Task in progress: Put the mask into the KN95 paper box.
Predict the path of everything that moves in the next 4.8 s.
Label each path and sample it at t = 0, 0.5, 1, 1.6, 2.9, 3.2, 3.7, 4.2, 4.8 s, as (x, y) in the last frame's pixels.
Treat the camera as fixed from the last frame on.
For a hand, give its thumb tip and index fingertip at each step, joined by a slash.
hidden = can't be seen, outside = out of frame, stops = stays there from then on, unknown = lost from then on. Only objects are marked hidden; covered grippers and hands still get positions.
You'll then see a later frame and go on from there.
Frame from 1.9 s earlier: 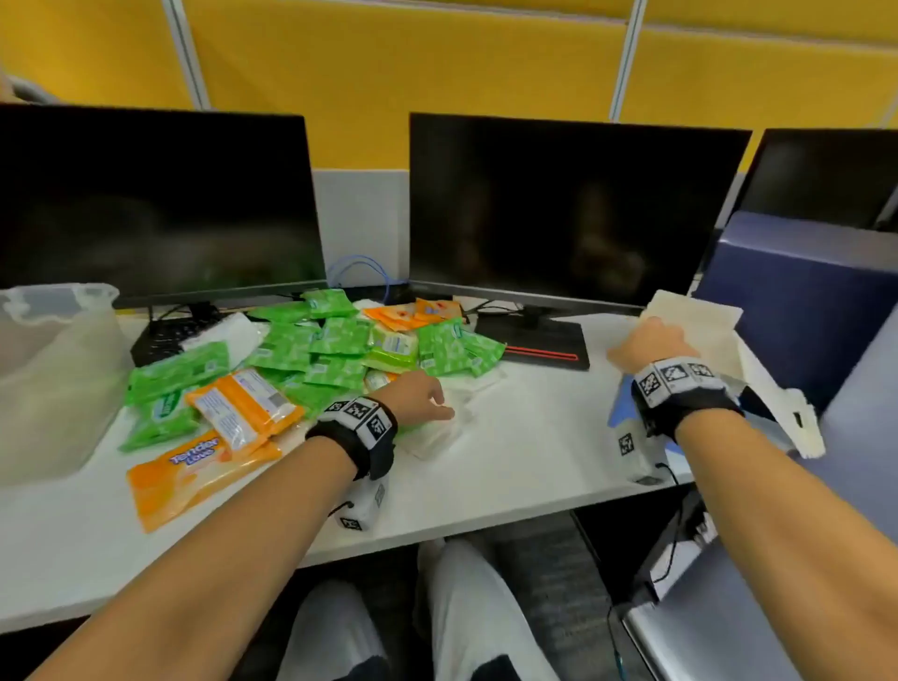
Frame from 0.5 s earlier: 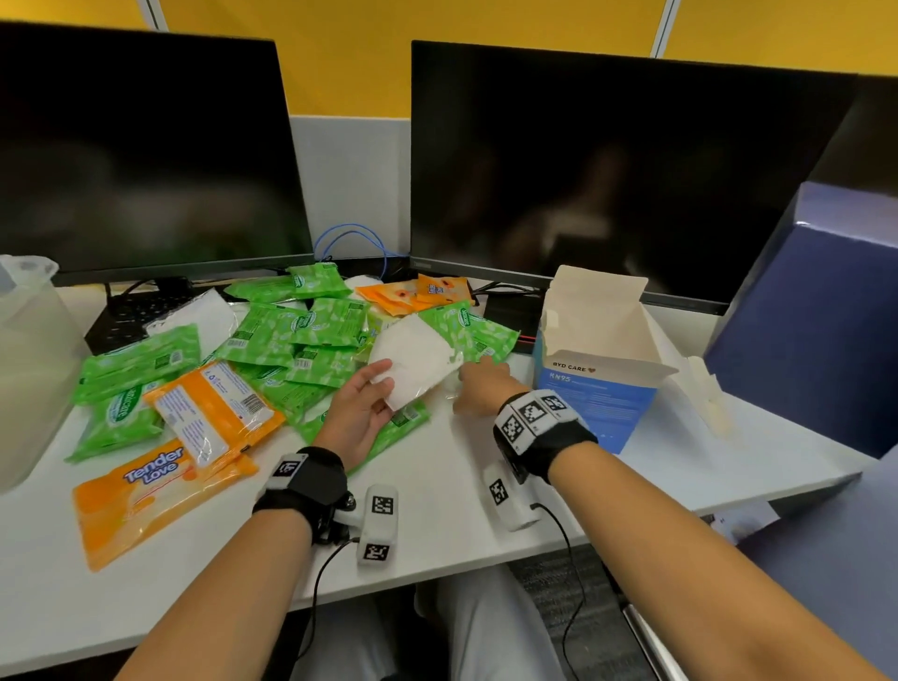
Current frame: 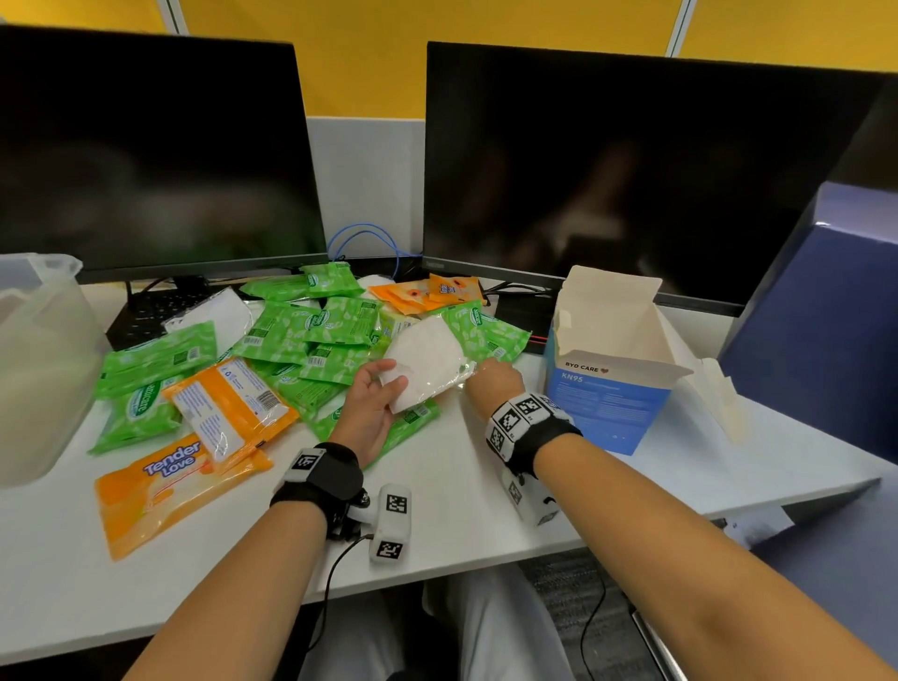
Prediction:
blue KN95 paper box: (610, 376) (610, 376) (591, 385) (564, 417) (549, 406) (552, 407) (548, 409) (548, 415) (554, 411)
wrapped white mask: (425, 361) (455, 260) (459, 268) (561, 252) (440, 287) (452, 290) (531, 249) (595, 275) (560, 362)
wrapped white mask: (463, 376) (484, 342) (539, 311) (611, 270) hidden hidden hidden hidden hidden
left hand: (402, 381)/(399, 370) (467, 353)/(455, 303) (431, 273)/(425, 272) (529, 257)/(536, 254) (477, 332)/(460, 300) (497, 327)/(475, 298) (499, 285)/(495, 254) (515, 367)/(482, 286) (495, 338)/(477, 285)
right hand: (483, 382)/(481, 379) (489, 310)/(484, 309) (603, 375)/(590, 390) (609, 293)/(628, 264) (548, 381)/(549, 368) (516, 365)/(521, 374) (556, 306)/(536, 281) (641, 239)/(636, 247) (591, 361)/(573, 342)

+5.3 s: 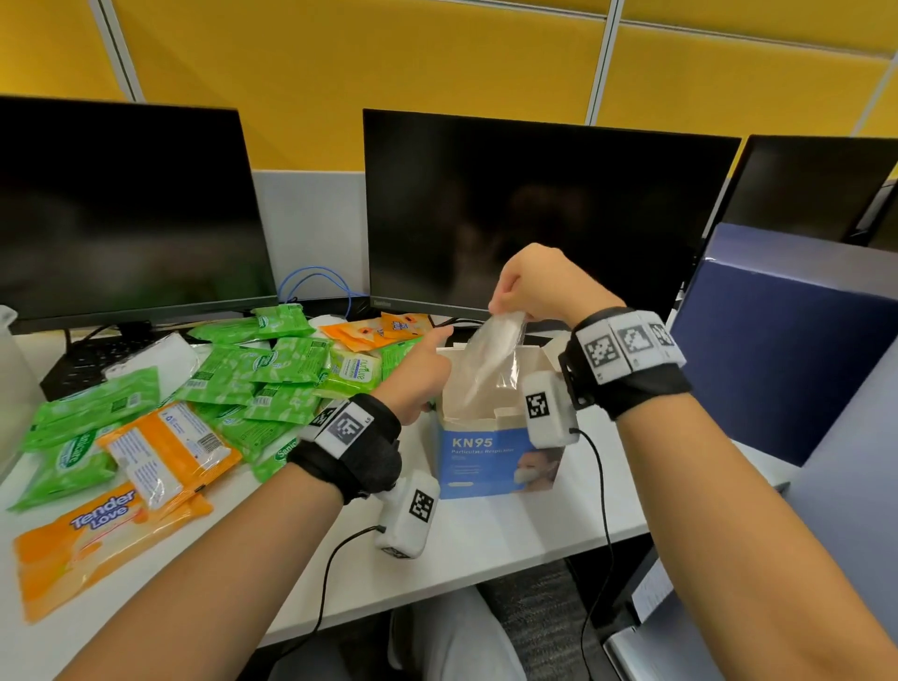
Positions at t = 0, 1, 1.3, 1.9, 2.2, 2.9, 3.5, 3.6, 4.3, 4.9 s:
blue KN95 paper box: (494, 435) (495, 426) (496, 426) (505, 419) (506, 414) (511, 402) stops
wrapped white mask: (157, 361) (157, 361) (157, 361) (157, 361) (157, 361) (157, 361) (149, 349) (148, 351) (134, 361) (199, 307)
yellow-green wipes pack: (351, 371) (351, 371) (351, 371) (351, 371) (351, 371) (347, 372) (370, 322) (366, 324) (372, 328) (372, 328)
left hand: (446, 365)/(451, 319) (461, 377)/(461, 385) (471, 355)/(470, 331) (469, 348)/(475, 346) (446, 316)/(445, 307) (281, 385)/(243, 360) (194, 356)/(160, 354) (203, 356)/(160, 354) (212, 359)/(174, 344) (177, 327)/(187, 289)
right hand: (494, 303)/(502, 305) (508, 426)/(524, 400) (479, 382)/(480, 386) (475, 365)/(472, 363) (467, 349)/(479, 340) (346, 373)/(381, 371) (376, 311)/(353, 327) (348, 304)/(332, 330) (332, 346)/(339, 353) (335, 262)/(326, 256)

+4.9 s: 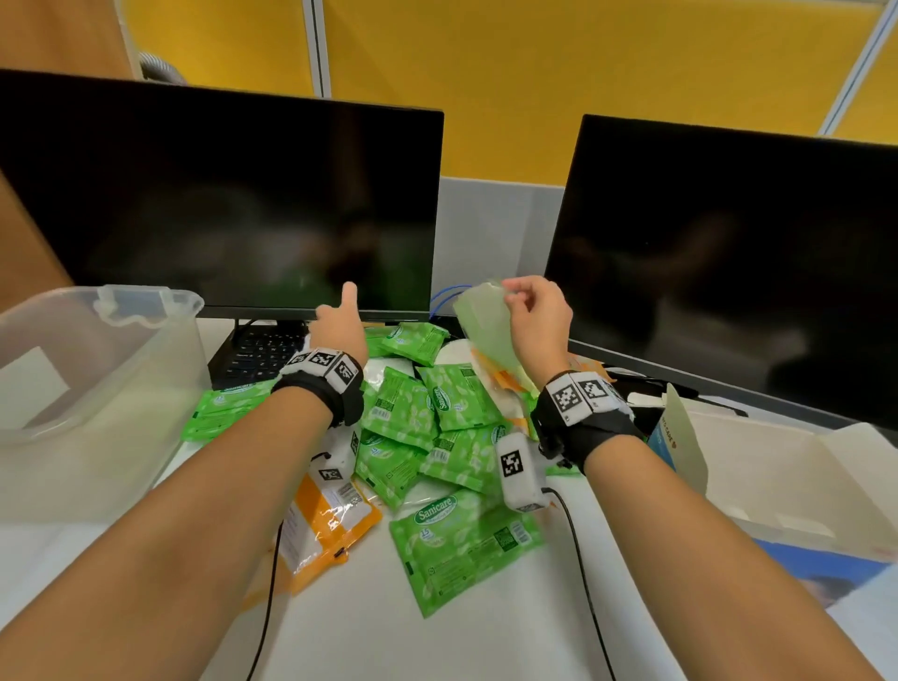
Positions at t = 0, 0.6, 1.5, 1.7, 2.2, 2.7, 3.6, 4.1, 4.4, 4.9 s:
blue KN95 paper box: (772, 506) (772, 506) (772, 506) (772, 506) (772, 506) (741, 545) (703, 529) (713, 525) (715, 511) (715, 511)
wrapped white mask: (377, 332) (549, 265) (773, 330) (759, 350) (795, 395) (896, 457) (727, 480) hidden hidden hidden
wrapped white mask: (488, 320) (606, 300) hidden hidden hidden hidden hidden hidden hidden hidden
left hand: (338, 338)/(352, 298) (560, 264)/(529, 299) (650, 346)/(689, 310) (653, 368)/(672, 330) (714, 427)/(690, 379) (702, 459)/(682, 405) (669, 393)/(659, 386) (496, 388)/(491, 383) (406, 374)/(395, 385) (328, 370)/(303, 365)
right hand: (516, 293)/(506, 285) (693, 255)/(681, 242) (781, 475)/(768, 462) (715, 472)/(721, 479) (754, 437)/(723, 428) (892, 404)/(873, 394) (712, 429)/(726, 452) (674, 421)/(694, 418) (527, 349)/(534, 328) (384, 376)/(390, 368)

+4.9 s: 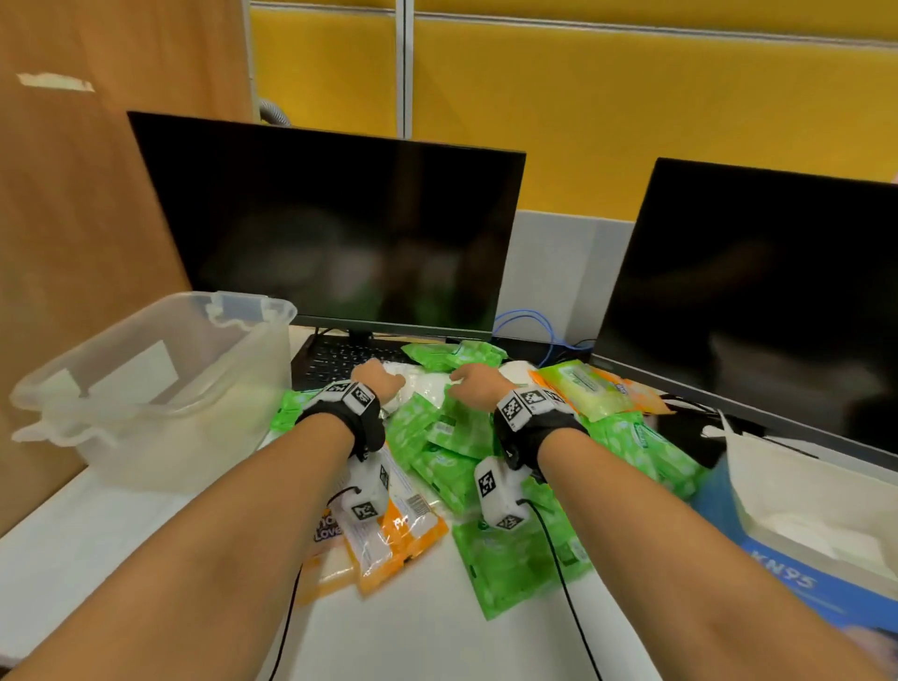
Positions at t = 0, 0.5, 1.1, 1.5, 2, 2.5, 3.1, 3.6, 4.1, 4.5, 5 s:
wrapped white mask: (400, 379) (401, 384) (397, 349) (504, 307) (781, 378) (591, 405) (682, 341) (725, 372) (719, 359) (759, 369) (890, 435)
wrapped white mask: (432, 386) (431, 389) (452, 357) (587, 307) (850, 392) outside (780, 475) (777, 484) (794, 470) hidden hidden
left hand: (398, 379)/(375, 373) (386, 369)/(374, 370) (381, 315)/(376, 311) (474, 253)/(486, 232) (772, 350)/(800, 333) (555, 374)/(555, 370) (641, 343)/(633, 313) (756, 404)/(715, 351) (760, 444)/(729, 354) (754, 401)/(746, 346) (795, 441)/(782, 400)
right hand: (452, 388)/(456, 381) (454, 378)/(461, 390) (491, 332)/(490, 330) (662, 274)/(658, 268) outside/(880, 380) outside (861, 462)/(877, 472) (828, 483)/(850, 497) (874, 484)/(878, 496) (772, 503)/(780, 527) outside

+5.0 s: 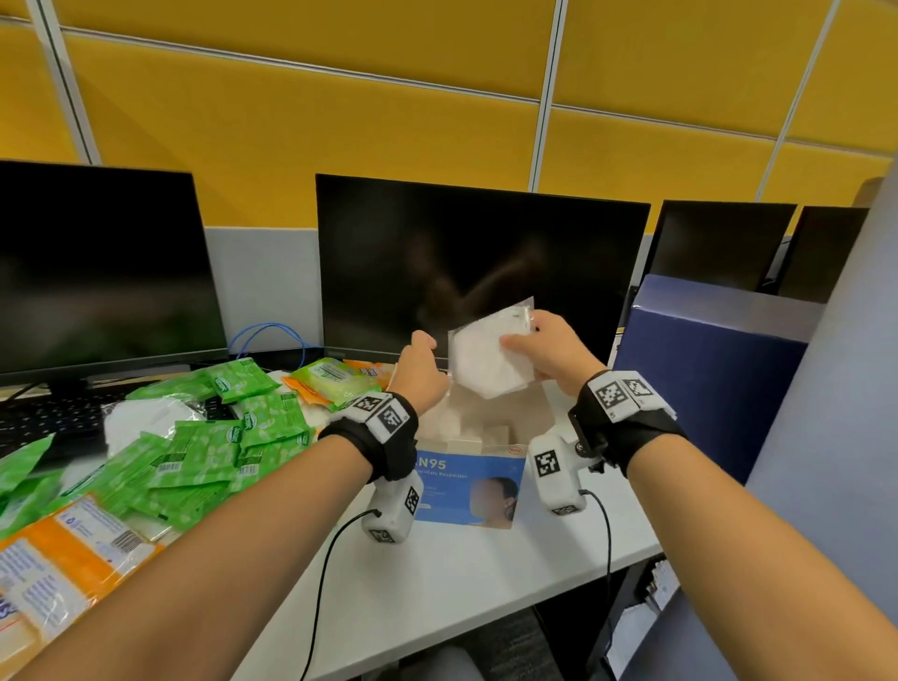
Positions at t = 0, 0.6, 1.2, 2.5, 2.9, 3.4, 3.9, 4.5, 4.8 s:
blue KN95 paper box: (470, 466) (455, 462) (463, 465) (462, 457) (461, 459) (465, 453) (464, 453) (479, 448) (479, 448)
wrapped white mask: (492, 351) (450, 393) (463, 419) hidden hidden hidden hidden hidden hidden
left hand: (440, 371)/(433, 345) (415, 369)/(411, 379) (452, 413)/(441, 397) (440, 389)/(428, 369) (429, 391)/(427, 373) (443, 393)/(400, 373) (428, 372)/(419, 367) (209, 406)/(207, 409) (160, 439)/(123, 437)
right hand: (502, 337)/(509, 324) (465, 364)/(468, 362) (494, 378)/(495, 385) (443, 416)/(445, 419) (452, 415)/(455, 405) (437, 412)/(448, 426) (429, 387)/(450, 399) (274, 401)/(267, 391) (213, 488)/(216, 434)

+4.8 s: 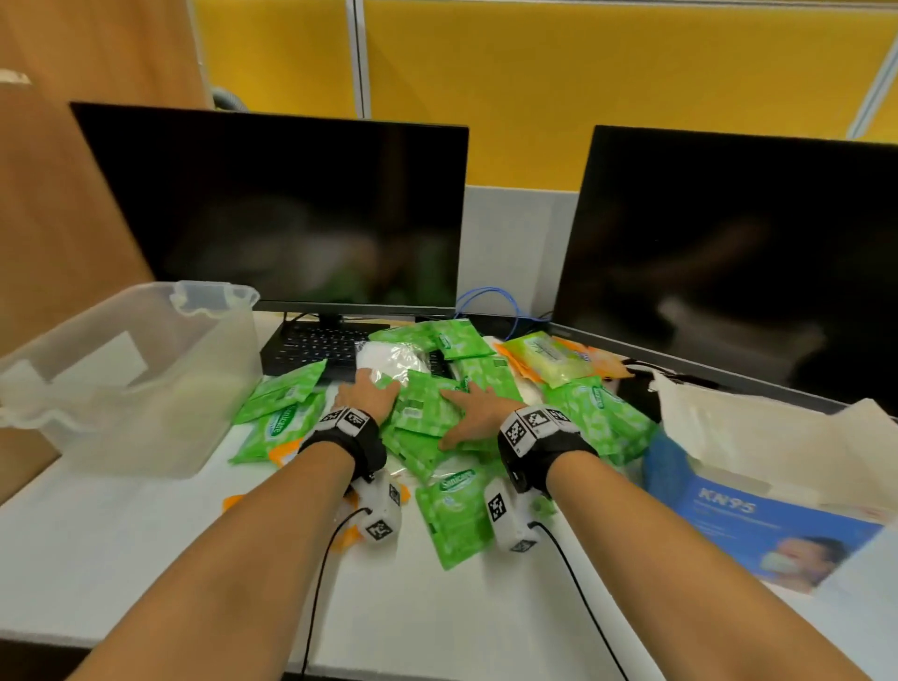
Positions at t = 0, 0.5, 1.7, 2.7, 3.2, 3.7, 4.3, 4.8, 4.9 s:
wrapped white mask: (389, 361) (389, 361) (371, 339) (522, 230) (681, 257) (728, 315) (744, 352) (819, 332) (839, 338)
wrapped white mask: hidden (455, 463) (434, 463) (601, 305) (858, 385) hidden hidden hidden hidden
small green wipes packet: (485, 376) (466, 348) (444, 381) stops
small green wipes packet: (425, 403) (431, 425) stops
left hand: (397, 383)/(369, 373) (373, 377)/(374, 371) (409, 385)/(363, 363) (561, 283)/(525, 249) (668, 300)/(654, 262) (684, 347)/(693, 314) (699, 400)/(692, 364) (776, 398)/(759, 370) (779, 409)/(769, 385)
right hand: (443, 444)/(443, 391) (488, 360)/(492, 358) (461, 445)/(469, 440) (667, 279)/(663, 273) outside (799, 451)/(796, 457) (762, 425)/(748, 423) (853, 386)/(873, 368) (897, 366)/outside

